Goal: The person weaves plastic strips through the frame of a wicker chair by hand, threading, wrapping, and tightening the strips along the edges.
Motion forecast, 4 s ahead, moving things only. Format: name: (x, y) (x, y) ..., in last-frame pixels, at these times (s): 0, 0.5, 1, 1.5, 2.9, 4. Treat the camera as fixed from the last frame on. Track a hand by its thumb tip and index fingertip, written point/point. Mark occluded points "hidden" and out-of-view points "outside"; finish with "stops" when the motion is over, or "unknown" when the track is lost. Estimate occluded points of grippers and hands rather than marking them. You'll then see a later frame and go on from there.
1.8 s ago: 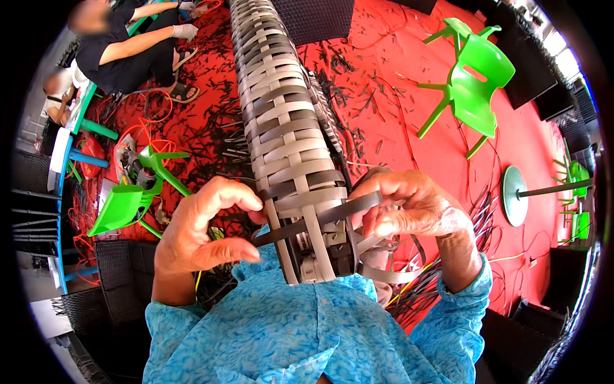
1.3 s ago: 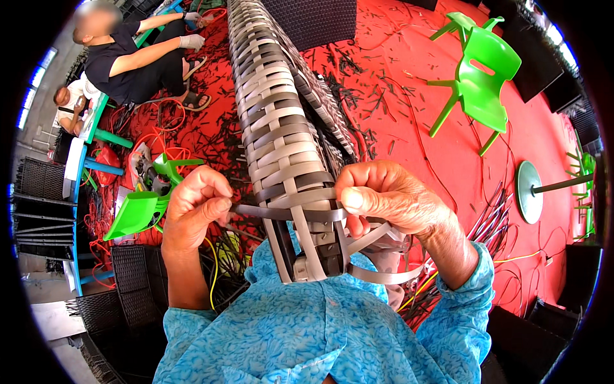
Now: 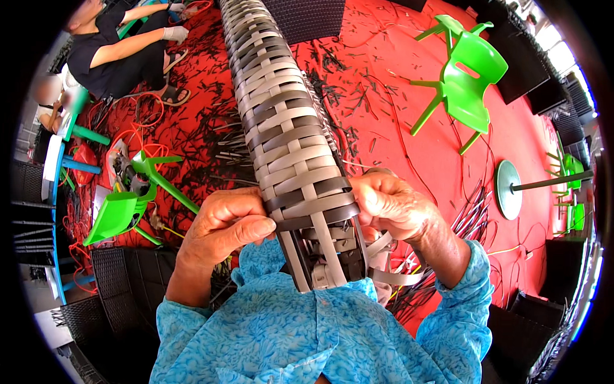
woven wicker chair frame: (286, 134) (287, 125) (286, 119) (294, 121) (350, 109) (374, 136)
long dark plastic weaving strip: (312, 220) (313, 223) (301, 228) (317, 225) (403, 198) (418, 195)
left hand: (268, 224)/(261, 234) (263, 228)/(257, 236) (254, 225)/(256, 234) (269, 222)/(270, 230) (371, 202)/(371, 208) (348, 199)/(347, 190)
right hand: (367, 179)/(348, 211) (357, 196)/(309, 196) (379, 139)/(312, 161) (352, 170)/(301, 177) (431, 136)/(409, 144) (469, 144)/(456, 137)

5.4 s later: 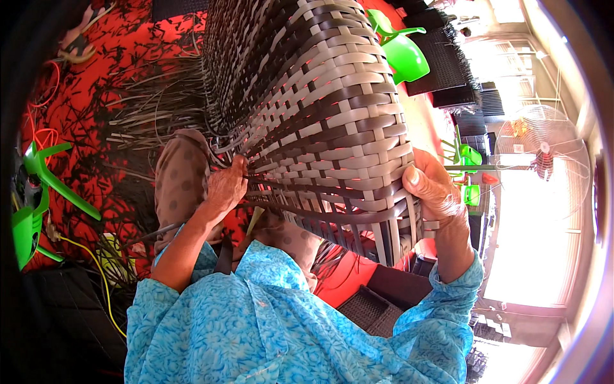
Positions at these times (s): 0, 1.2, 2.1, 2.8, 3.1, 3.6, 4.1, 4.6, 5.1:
woven wicker chair frame: (312, 120) (279, 98) (308, 83) (319, 79) (316, 83) stops
long dark plastic weaving strip: (331, 216) (272, 200) (298, 172) (373, 178) (375, 195) (391, 188) (389, 185) (388, 184) (359, 183)
left hand: (241, 171)/(241, 162) (234, 167)/(234, 153) (252, 159)/(251, 144) (350, 192)/(339, 200) (352, 218)/(336, 229) (369, 204)/(355, 207) (370, 191)/(350, 202) (369, 184)/(356, 196) (272, 212)/(272, 214)
right hand: (415, 168)/(371, 148) (392, 172)/(348, 174) (420, 165)/(381, 146) (428, 153)/(392, 133) (423, 156)/(389, 125) (422, 157)/(385, 131) (422, 155)/(388, 128) (383, 246)/(384, 225) (300, 223)/(294, 204)

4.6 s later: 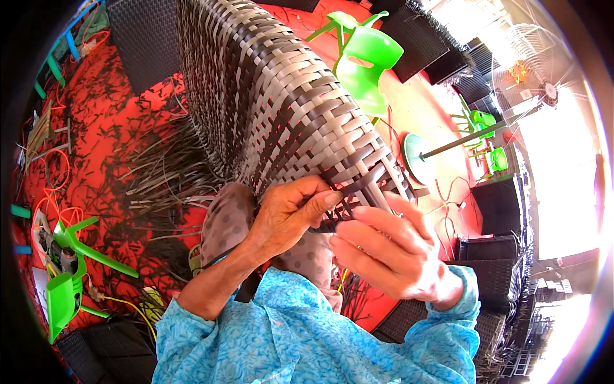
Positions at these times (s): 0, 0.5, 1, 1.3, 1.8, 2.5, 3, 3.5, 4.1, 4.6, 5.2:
long dark plastic weaving strip: (355, 186) (336, 192) (240, 235) (317, 202) (278, 251) (314, 271) (366, 176) (366, 197) (370, 207) (325, 178) (303, 197)
left hand: (332, 193)/(327, 207) (264, 241)/(267, 242) (138, 268)/(137, 266) (203, 251)/(200, 248) (163, 264)/(159, 262) (308, 282)/(295, 276) (330, 185)/(333, 175) (346, 203)/(352, 196) (352, 190)/(359, 180) (223, 189)/(221, 196) (157, 221)/(149, 213)
right hand: (360, 251)/(346, 232) (281, 246)/(267, 231) (295, 217)/(287, 207) (244, 253)/(230, 212) (329, 265)/(318, 250) (327, 279)/(319, 265) (421, 191)/(413, 185) (396, 170)/(405, 162) (389, 163)/(389, 159) (449, 196)/(444, 173) (421, 213)/(423, 181)

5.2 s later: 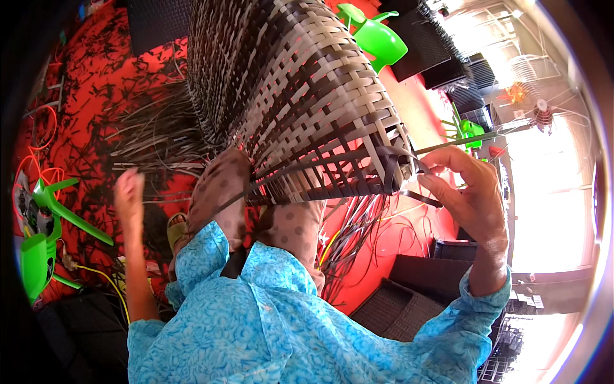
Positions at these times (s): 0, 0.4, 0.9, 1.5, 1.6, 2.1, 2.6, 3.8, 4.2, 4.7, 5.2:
long dark plastic weaving strip: (307, 161) (335, 153) (283, 153) (296, 157) (316, 164) (398, 167) (354, 151) (374, 167) (384, 149) (417, 189) (381, 137)
left hand: (140, 180)/(133, 171) (302, 164)/(300, 156) (169, 165)/(170, 167) (205, 172)/(202, 159) (244, 164)/(243, 144) (389, 179)/(395, 148) (348, 200)/(341, 181) (340, 182)/(351, 151) (343, 140)/(370, 124) (376, 156)/(391, 128) (318, 167)/(303, 162)
right hand: (427, 183)/(432, 153) (431, 186)/(433, 129) (402, 164)/(401, 110) (386, 164)/(390, 138) (390, 159)/(398, 140) (390, 158)/(406, 151) (401, 132)/(401, 113) (398, 146)/(395, 128) (405, 145)/(402, 120) (407, 222)/(410, 181) (436, 148)/(427, 123)

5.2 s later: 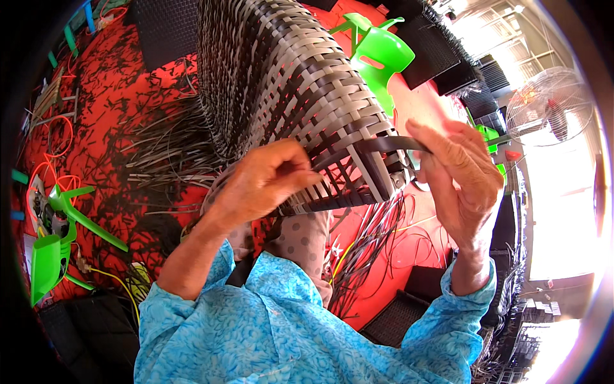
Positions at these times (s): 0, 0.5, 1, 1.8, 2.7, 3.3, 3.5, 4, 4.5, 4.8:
woven wicker chair frame: (288, 101) (288, 101) (288, 101) (289, 92) (288, 92) (286, 96) (286, 97) (282, 95) (285, 87) (284, 86)
long dark plastic weaving strip: (369, 146) (290, 161) (285, 170) (270, 189) (333, 153) (334, 152) (333, 152) (336, 150) (331, 165) (330, 169)
left hand: (312, 179)/(298, 175) (205, 166)/(195, 172) (194, 186)/(184, 189) (223, 204)/(217, 205) (312, 178)/(318, 153) (318, 174)/(322, 158) (320, 182)/(317, 163) (317, 177)/(321, 161) (320, 170)/(328, 156) (307, 185)/(314, 170)
right hand: (425, 153)/(411, 126) (384, 202)/(381, 163) (390, 157)/(391, 150) (386, 145)/(367, 116) (359, 155)/(351, 138) (358, 152)/(350, 142) (358, 155)/(350, 145) (367, 153)/(351, 117) (348, 154)/(325, 144) (354, 150)/(321, 138)

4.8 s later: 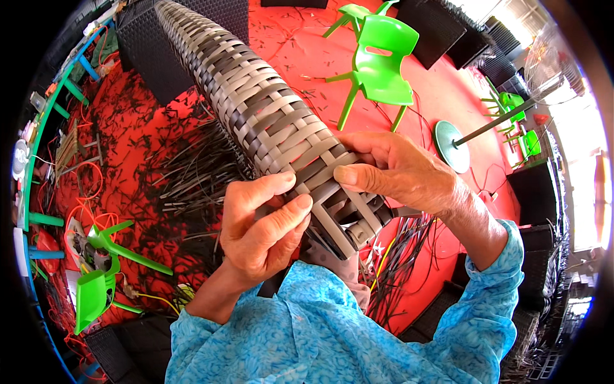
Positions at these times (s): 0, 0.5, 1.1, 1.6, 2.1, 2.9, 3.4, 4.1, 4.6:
woven wicker chair frame: (264, 115) (263, 114) (258, 104) (264, 136) (280, 129) (274, 94) stops
long dark plastic weaving strip: (324, 190) (331, 184) (323, 164) (312, 211) (344, 180) (250, 230) (315, 189) (238, 258) (309, 191)
left hand: (305, 210)/(305, 196) (325, 204)/(314, 180) (319, 191)/(312, 182) (288, 227)/(299, 238) (315, 186)/(319, 203) (191, 260)/(193, 264) (241, 248)/(237, 243) (165, 269)/(165, 269) (235, 285)/(228, 281)
right hand: (341, 169)/(315, 157) (353, 158)/(332, 132) (341, 244)/(340, 162) (348, 242)/(349, 166) (390, 188)/(386, 146) (310, 205)/(303, 189) (246, 257)/(230, 223) (309, 239)/(308, 235) (270, 272)/(258, 248)

